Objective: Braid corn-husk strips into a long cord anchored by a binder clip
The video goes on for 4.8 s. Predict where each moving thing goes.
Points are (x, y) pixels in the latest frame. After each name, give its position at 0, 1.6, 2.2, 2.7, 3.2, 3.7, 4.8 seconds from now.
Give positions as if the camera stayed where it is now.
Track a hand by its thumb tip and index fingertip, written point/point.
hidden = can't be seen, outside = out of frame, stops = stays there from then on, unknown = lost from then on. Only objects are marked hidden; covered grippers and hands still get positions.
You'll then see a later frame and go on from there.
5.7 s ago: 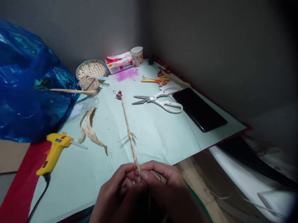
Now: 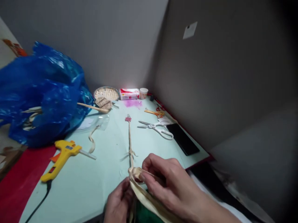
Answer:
braided corn-husk cord: (131, 154) (134, 155) (134, 155) (132, 154) (133, 154) (134, 154) (138, 153)
wide corn-husk strip: (147, 199) (130, 217) outside (134, 215) (172, 150) (164, 139) (164, 139)
long corn-husk strip: hidden (182, 163) (152, 184) (151, 196) (207, 172) (170, 165) (168, 218)
left hand: (139, 183)/(141, 181) (138, 183)/(135, 196) stops
right hand: (143, 175)/(147, 182) (189, 159)/(184, 165) (142, 190)/(146, 191) (145, 212)/(149, 208) (168, 140)/(178, 147) (172, 166)/(163, 173) (148, 187)/(145, 195)

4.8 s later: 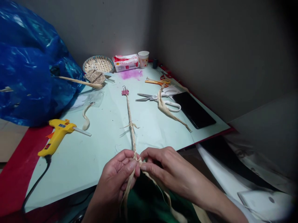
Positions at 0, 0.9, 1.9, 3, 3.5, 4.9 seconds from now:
braided corn-husk cord: (132, 128) (132, 128) (135, 126) (138, 126) (139, 125) (135, 128)
long corn-husk strip: (165, 195) (143, 163) (147, 161) (208, 176) (221, 195) hidden
left hand: (138, 157)/(138, 159) (143, 156)/(140, 162) (148, 155)/(146, 158) (152, 155)/(151, 156) (153, 155)/(150, 154) (134, 166)/(140, 163)
right hand: (143, 163)/(140, 170) (147, 164)/(147, 175) (149, 160)/(148, 170) (155, 168)/(149, 162) (156, 174)/(148, 159) (146, 161)/(140, 165)

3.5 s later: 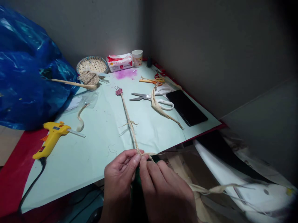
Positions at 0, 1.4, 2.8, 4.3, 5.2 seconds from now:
left hand: (143, 154)/(141, 153) (125, 165)/(131, 162) (141, 159)/(142, 159) (145, 152)/(138, 144) (144, 152)/(141, 154)
right hand: (145, 172)/(139, 158) (137, 159)/(132, 164) (142, 156)/(133, 160) (146, 151)/(138, 147) (143, 151)/(143, 155)

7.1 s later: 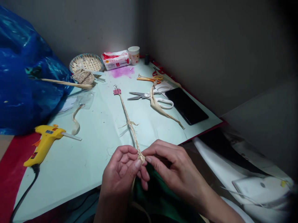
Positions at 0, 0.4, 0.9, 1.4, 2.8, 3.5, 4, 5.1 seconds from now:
left hand: (145, 155)/(137, 154) (144, 157)/(136, 153) (138, 159)/(141, 160) (137, 174)/(141, 173) (146, 152)/(147, 159) (142, 154)/(144, 161) (142, 154)/(142, 161) (140, 162)/(139, 162)
right hand: (149, 157)/(140, 163) (147, 158)/(142, 168) (143, 157)/(143, 163) (142, 156)/(143, 165) (154, 159)/(150, 154) (151, 163)/(146, 176) (147, 172)/(142, 178) (158, 173)/(148, 169)

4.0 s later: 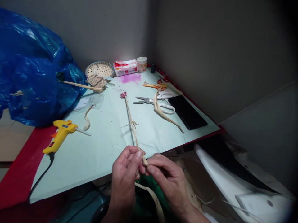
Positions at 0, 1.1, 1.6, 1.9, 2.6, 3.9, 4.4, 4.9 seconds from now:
braided corn-husk cord: (132, 124) (131, 126) (129, 126) (129, 127) (128, 128) (133, 128) (134, 129) (135, 129)
left hand: (143, 149)/(143, 156) (141, 156)/(140, 157) (136, 159)/(136, 155) (133, 160)/(130, 152) (133, 180)/(137, 172) (146, 157)/(146, 159) (149, 158)/(145, 169) (150, 160)/(147, 166)
right hand: (147, 165)/(142, 170) (156, 166)/(147, 162) (137, 164)/(132, 160) (137, 160)/(124, 159) (135, 162)/(128, 166) (149, 161)/(146, 160) (154, 168)/(151, 174) (152, 182)/(146, 170)

